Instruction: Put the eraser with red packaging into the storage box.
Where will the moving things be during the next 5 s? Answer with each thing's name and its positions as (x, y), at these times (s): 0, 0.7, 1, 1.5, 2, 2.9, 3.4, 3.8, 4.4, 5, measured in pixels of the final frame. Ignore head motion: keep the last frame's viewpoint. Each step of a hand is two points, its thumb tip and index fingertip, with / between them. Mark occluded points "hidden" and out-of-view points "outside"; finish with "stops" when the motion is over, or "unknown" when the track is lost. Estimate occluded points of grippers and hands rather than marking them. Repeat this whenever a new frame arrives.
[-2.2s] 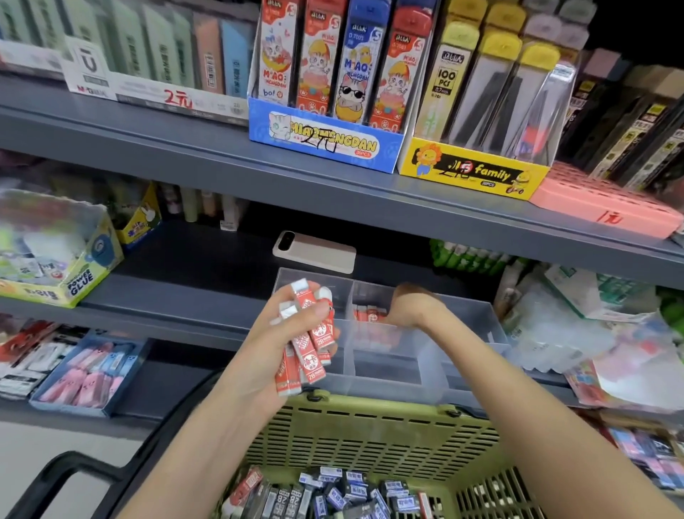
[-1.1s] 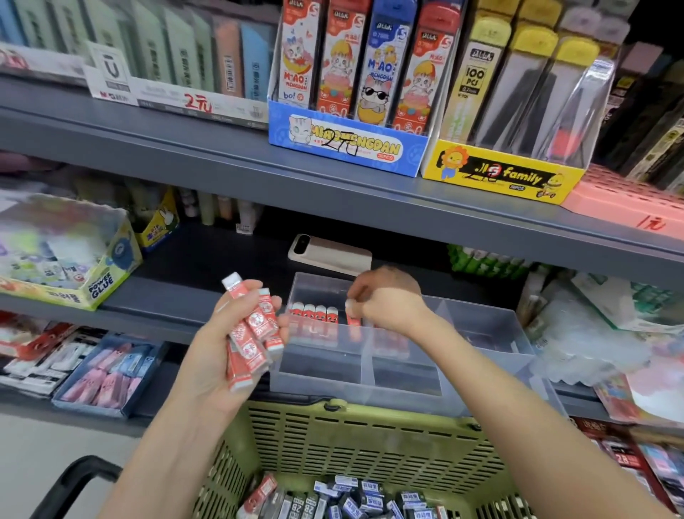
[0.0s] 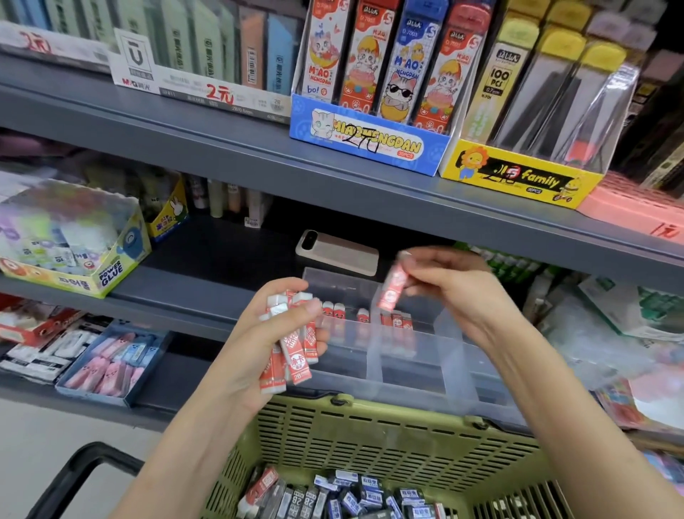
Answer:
bunch of red-sleeved erasers: (289, 345) (330, 349) (330, 348) (337, 345) (344, 354) (342, 353) (280, 363) (292, 358) (298, 344) (332, 341)
red-sleeved eraser: (393, 287) (427, 328) (426, 328) (428, 331) (428, 331) hidden hidden hidden hidden hidden
red-sleeved eraser: hidden hidden hidden (359, 336) (413, 303) hidden hidden hidden hidden hidden
red-sleeved eraser: hidden hidden hidden hidden hidden (372, 338) (378, 284) (340, 345) (435, 315) (435, 321)
left hand: (322, 313)/(315, 286) (364, 319)/(355, 294) (362, 319)/(356, 294) (371, 313)/(365, 293) (384, 320)/(379, 304) (374, 327)/(389, 307) (316, 322)/(319, 310) (332, 317)/(328, 308) (330, 297)/(323, 291) (372, 302)/(361, 295)
right hand: (398, 265)/(397, 257) (411, 311)/(412, 302) (415, 306)/(416, 304) (416, 293)/(408, 294) (416, 287)/(418, 287) (385, 299)/(377, 312) (387, 272)/(388, 264) (337, 364)/(315, 311) (437, 306)/(429, 295) (435, 311)/(427, 302)

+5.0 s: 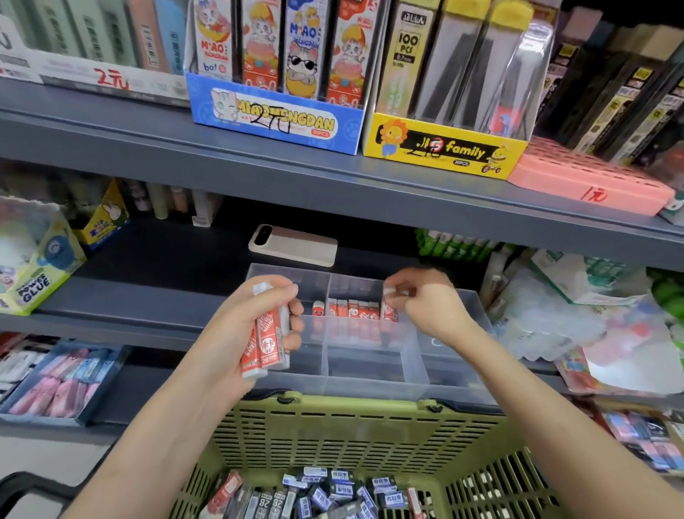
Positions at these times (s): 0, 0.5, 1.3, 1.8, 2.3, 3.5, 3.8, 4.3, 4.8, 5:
bunch of red-sleeved erasers: (265, 338) (297, 326) (257, 348) (240, 351) (240, 345) (242, 350) (241, 349) hidden hidden hidden
red-sleeved eraser: hidden hidden (270, 322) (323, 297) (340, 306) (336, 304) stops
red-sleeved eraser: hidden hidden hidden hidden hidden hidden hidden (332, 293) (348, 305) (341, 304)
red-sleeved eraser: hidden hidden hidden hidden hidden hidden hidden (243, 372) (244, 344) (251, 345)
left hand: (305, 294)/(297, 288) (333, 288)/(327, 279) (277, 289)/(292, 297) (257, 293)/(257, 281) (250, 316)/(259, 295) (238, 291)/(255, 297) (233, 294)/(254, 288) (238, 299)/(256, 290) (228, 327)/(237, 283) (240, 321)/(241, 279)
right hand: (391, 297)/(382, 289) (379, 296)/(379, 299) (267, 329)/(271, 326) (339, 287)/(326, 288) (333, 300)/(340, 307) (335, 314)/(359, 307) (331, 283)/(349, 310) (330, 295)/(330, 305) (343, 307)/(363, 306) (351, 285)/(366, 302)

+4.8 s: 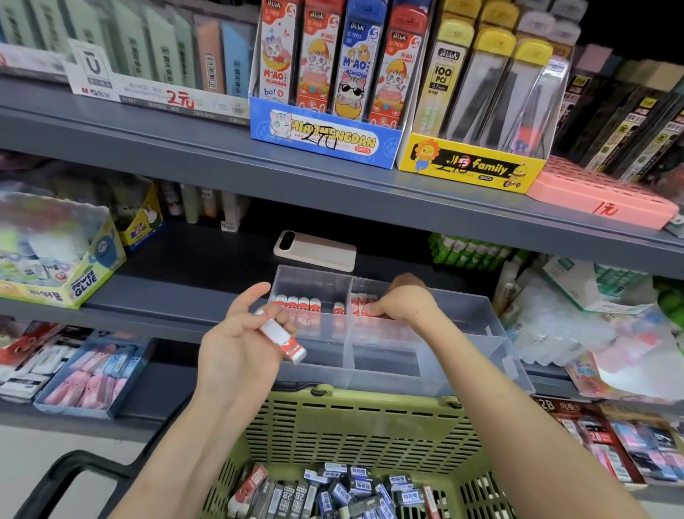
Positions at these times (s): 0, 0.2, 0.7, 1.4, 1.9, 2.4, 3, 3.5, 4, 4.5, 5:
red-sleeved eraser: (282, 338) (287, 339) (320, 327) (375, 307) (374, 308) hidden hidden hidden hidden hidden hidden
red-sleeved eraser: (249, 486) (249, 486) (249, 486) (249, 486) (249, 486) (249, 486) (246, 473) (218, 483) (211, 491) (215, 486) (217, 488)
left hand: (271, 321)/(276, 282) (279, 317)/(280, 279) (304, 326)/(308, 290) (320, 357)/(324, 335) (317, 354)/(322, 335) (234, 439)/(243, 419) (260, 512)/(268, 454) (201, 471)/(219, 462) (202, 469)/(223, 460) stops
right hand: (364, 309)/(383, 309) (373, 288)/(387, 305) (315, 335)/(322, 329) (372, 296)/(391, 302) (392, 303)/(392, 298) (326, 510)/(323, 488) (244, 515)/(238, 507) outside outside outside outside

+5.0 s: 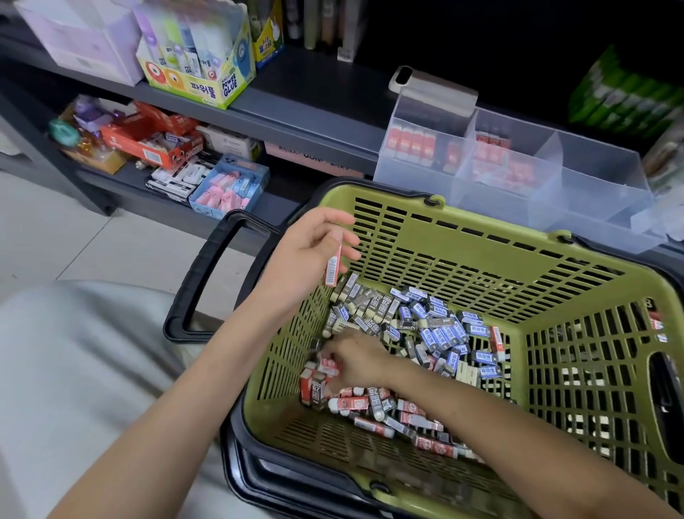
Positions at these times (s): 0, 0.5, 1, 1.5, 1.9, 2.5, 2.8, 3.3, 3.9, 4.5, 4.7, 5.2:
handful of red-sleeved erasers: hidden (352, 360) (446, 287) (461, 318) (434, 305) (430, 326) (424, 306) (420, 281) (426, 282) (453, 276) (458, 265) (464, 150)
red-sleeved eraser: (498, 344) (498, 344) (498, 341) (498, 339) (498, 337) (450, 324) hidden hidden hidden hidden hidden hidden
blue-sleeved eraser: hidden hidden hidden hidden hidden hidden hidden hidden (513, 292) (497, 298) (501, 294) hidden
red-sleeved eraser: hidden hidden hidden hidden hidden hidden hidden hidden hidden hidden (488, 252) (560, 138)
left hand: (338, 230)/(356, 222) (337, 235)/(359, 227) (461, 243)/(455, 265) (493, 293)/(506, 304) (473, 297)/(462, 288) (468, 312)/(452, 308) (458, 289)/(441, 285) (450, 258)/(432, 256) (463, 262)/(457, 253) (503, 275)/(483, 256) (502, 264)/(491, 248) (493, 127)/(494, 126)
right hand: (324, 392)/(325, 357) (345, 368)/(342, 361) (455, 263)/(424, 260) (492, 262)/(456, 262) (497, 337)/(508, 343) (452, 320)/(450, 329) (429, 422)/(438, 397) (426, 413)/(429, 381) (490, 293)/(492, 281) (487, 256)/(492, 253) (485, 253)/(480, 244) (563, 127)/(567, 132)

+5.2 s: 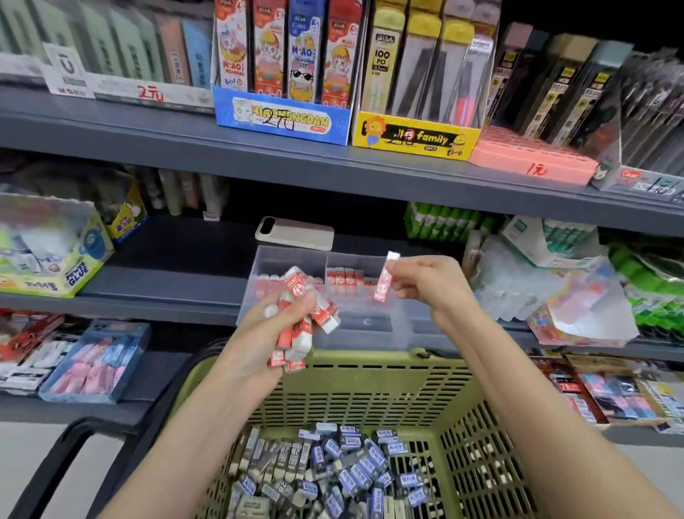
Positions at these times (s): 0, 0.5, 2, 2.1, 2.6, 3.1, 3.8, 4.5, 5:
handful of red-sleeved erasers: (298, 321) (297, 285) (311, 287) (314, 287) (331, 301) (308, 294) (281, 303) (282, 307) (268, 307)
red-sleeved eraser: (386, 277) (369, 279) (383, 284) (383, 285) hidden hidden hidden hidden hidden
red-sleeved eraser: hidden hidden hidden hidden (355, 283) (395, 258) (382, 272) (382, 285) (376, 275)
left hand: (314, 301)/(320, 293) (315, 256)/(319, 267) (320, 259)/(325, 266) (328, 260)/(330, 268) (357, 266)/(363, 279) (328, 253)/(327, 265) (301, 273)/(302, 277) (300, 271)/(301, 278) (271, 264)/(270, 271)
right hand: (385, 268)/(388, 273) (363, 272)/(377, 273) (374, 274)/(381, 266) (375, 274)/(381, 267) (351, 271)/(344, 268) (393, 263)/(396, 244) (375, 274)/(382, 259) (378, 271)/(372, 274) (275, 301)/(288, 300)

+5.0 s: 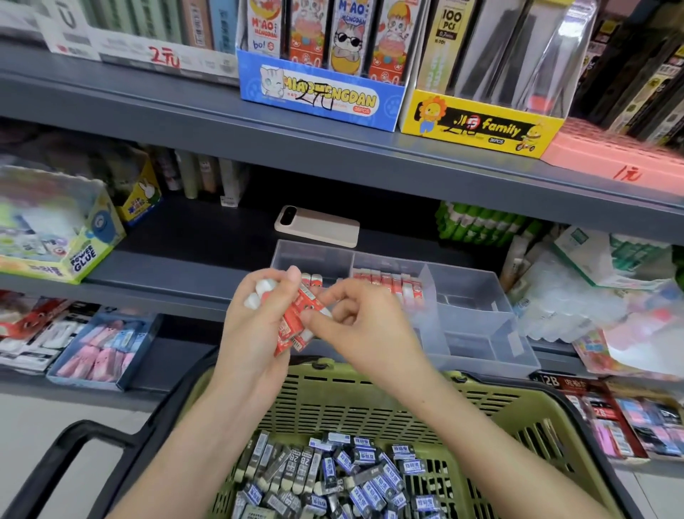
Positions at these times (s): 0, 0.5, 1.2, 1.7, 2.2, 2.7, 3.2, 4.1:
handful of red-sleeved erasers: (289, 319) (239, 307) (233, 305) (238, 312) (250, 318) (257, 318) (257, 316) (219, 308)
red-sleeved eraser: (311, 305) (332, 274) (330, 282) (335, 285) (341, 288) (341, 288) hidden hidden
red-sleeved eraser: hidden hidden hidden (281, 285) (386, 264) (361, 276) hidden hidden
red-sleeved eraser: hidden hidden hidden hidden hidden hidden (268, 321) (289, 268)
left hand: (295, 270)/(293, 276) (223, 253)/(233, 265) (231, 265)/(230, 257) (238, 258)/(244, 251) (251, 267)/(258, 259) (261, 267)/(267, 265) (256, 263)/(263, 261) (205, 259)/(216, 271)
right hand: (296, 312)/(312, 312) (335, 260)/(330, 252) (324, 261)/(320, 263) (286, 284)/(274, 286) (384, 270)/(386, 269) (354, 265)/(379, 287) (330, 259)/(344, 291) (296, 269)/(314, 270)

